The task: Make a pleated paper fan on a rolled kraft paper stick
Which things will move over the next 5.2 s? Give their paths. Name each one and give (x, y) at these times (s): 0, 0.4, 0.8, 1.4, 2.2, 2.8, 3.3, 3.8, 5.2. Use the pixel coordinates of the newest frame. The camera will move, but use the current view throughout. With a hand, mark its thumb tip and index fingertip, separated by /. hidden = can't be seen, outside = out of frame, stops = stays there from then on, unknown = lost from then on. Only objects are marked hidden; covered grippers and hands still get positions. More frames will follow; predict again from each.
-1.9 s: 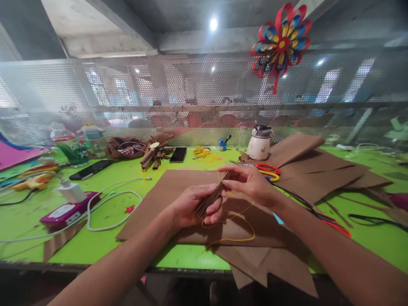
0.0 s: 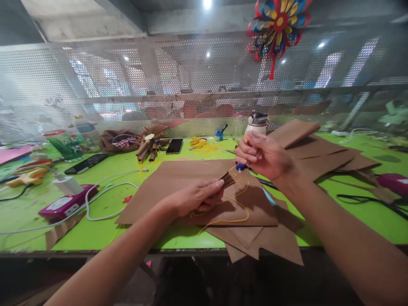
pleated brown paper bundle: (220, 186) (224, 187) (219, 183) (207, 170) (218, 175) (219, 179) (217, 178) (182, 163) (165, 159)
yellow string: (235, 202) (237, 201) (235, 201) (226, 201) (238, 198) (237, 199) (237, 200) (222, 201) (201, 194)
left hand: (224, 183)/(218, 199) (228, 185)/(217, 203) (223, 179)/(215, 196) (211, 168)/(208, 182) (223, 176)/(213, 192) (225, 177)/(216, 194) (222, 177)/(217, 193) (185, 153)/(187, 157) (166, 149)/(171, 152)
right hand: (247, 137)/(253, 146) (242, 139)/(252, 146) (263, 126)/(264, 133) (229, 172)/(233, 179) (244, 139)/(254, 148) (241, 138)/(255, 147) (272, 120)/(278, 130) (242, 144)/(245, 153) (220, 214)/(217, 222)

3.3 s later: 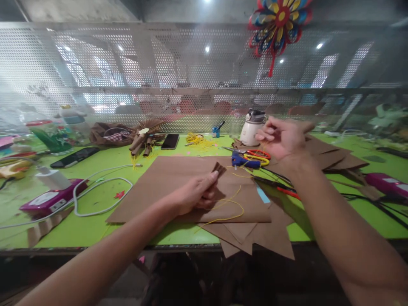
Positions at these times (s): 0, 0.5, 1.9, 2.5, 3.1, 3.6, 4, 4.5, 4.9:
pleated brown paper bundle: (214, 174) (178, 158) (160, 154) (170, 156) (175, 148) (179, 149) (180, 153) (176, 152) (168, 153)
yellow string: (232, 197) (218, 198) (196, 190) (194, 221) (188, 217) (190, 204) (190, 208) (191, 206) (186, 205)
left hand: (219, 174)/(213, 190) (181, 149)/(183, 152) (162, 143)/(167, 147) (172, 147)/(173, 149) (179, 138)/(184, 143) (183, 141)/(186, 143) (183, 145)/(187, 147) (178, 143)/(177, 147) (168, 141)/(165, 144)
right hand: (270, 117)/(276, 128) (239, 142)/(242, 150) (215, 211)/(212, 218) (263, 240)/(253, 231) (190, 185)/(185, 179) (183, 191)/(192, 204) (187, 194)/(200, 210) (188, 201)/(187, 210) (185, 228)/(188, 246)

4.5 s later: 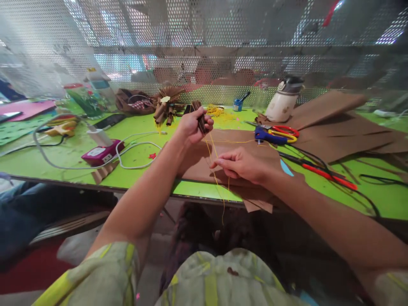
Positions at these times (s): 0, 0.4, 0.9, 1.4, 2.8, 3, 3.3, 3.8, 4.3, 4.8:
pleated brown paper bundle: (201, 118) (192, 118) (195, 109) (199, 91) (199, 99) (203, 96) (227, 138) (198, 161) (227, 135) (227, 126)
yellow string: (215, 168) (212, 166) (211, 176) (217, 153) (199, 181) (197, 199) (261, 173) (249, 200) (190, 197) (192, 175)
left hand: (202, 108)/(203, 112) (192, 106)/(191, 108) (198, 96)/(196, 97) (203, 76)/(199, 80) (207, 93)/(210, 95) (210, 99)/(210, 102) (230, 150)/(218, 158) (206, 167)/(203, 174) (231, 145)/(230, 144) (226, 133)/(229, 136)
right hand: (215, 162)/(212, 171) (218, 181)/(218, 195) (212, 165)/(216, 167) (219, 166)/(215, 175) unknown

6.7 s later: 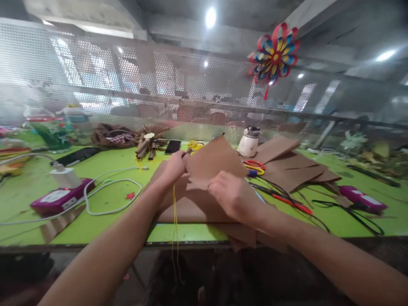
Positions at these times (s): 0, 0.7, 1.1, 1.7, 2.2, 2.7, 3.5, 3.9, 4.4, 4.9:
pleated brown paper bundle: (185, 156) (211, 160) (211, 189) (203, 197) (202, 200) (207, 201) (211, 189) (212, 192) stops
yellow string: (176, 229) (180, 225) (177, 228) (175, 243) (175, 246) (179, 235) (177, 228) (175, 238) stops
small kraft paper sheet: (215, 164) (225, 195) (235, 199) (224, 199) (223, 198) (233, 199) (232, 206) stops
blue hot glue gun: (251, 173) (251, 173) (251, 173) (251, 173) (251, 173) (251, 173) (239, 168) (251, 158) (243, 176) (242, 178)
left hand: (191, 156)/(191, 161) (214, 163)/(216, 162) (215, 192)/(214, 198) (206, 198)/(206, 199) (202, 201)/(206, 202) (208, 199)/(208, 200) (212, 190)/(211, 196) (210, 194)/(212, 198) stops
right hand: (218, 192)/(216, 196) (209, 215)/(206, 219) (206, 213)/(206, 212) (232, 215)/(231, 217) (231, 209)/(230, 213) (232, 213)/(229, 216) (246, 173)/(242, 171) (249, 164)/(247, 159) (247, 183)/(245, 186) (247, 183)/(248, 189)

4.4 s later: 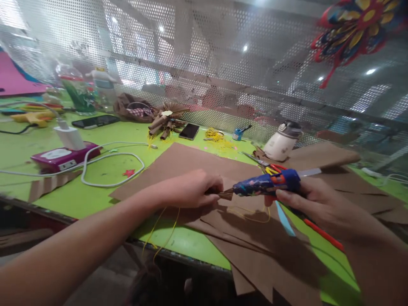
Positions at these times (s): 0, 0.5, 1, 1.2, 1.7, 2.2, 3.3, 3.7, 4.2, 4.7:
left hand: (219, 198)/(220, 199) (218, 198)/(219, 199) (217, 200)/(219, 202) (217, 199)/(219, 201) (217, 198)/(218, 201) (220, 197)/(221, 200) (224, 189)/(224, 191) (223, 194)/(223, 192) stops
right hand: (275, 196)/(268, 198) (274, 196)/(272, 203) (275, 194)/(270, 195) (277, 196)/(273, 196) (276, 194)/(268, 194) (281, 187)/(276, 195) (280, 184)/(278, 195) (279, 186)/(283, 197) (276, 189)/(270, 190) (273, 187)/(270, 190)

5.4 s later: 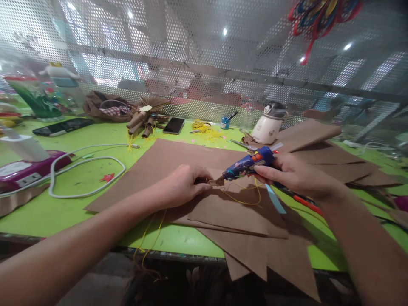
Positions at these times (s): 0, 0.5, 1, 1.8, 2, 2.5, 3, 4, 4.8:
right hand: (255, 171)/(261, 181) (254, 171)/(261, 181) (260, 170)/(267, 182) (253, 171)/(252, 176) (251, 170)/(254, 181) (250, 171)/(244, 174) (253, 174)/(248, 175) (255, 170)/(265, 181) (253, 170)/(256, 177)

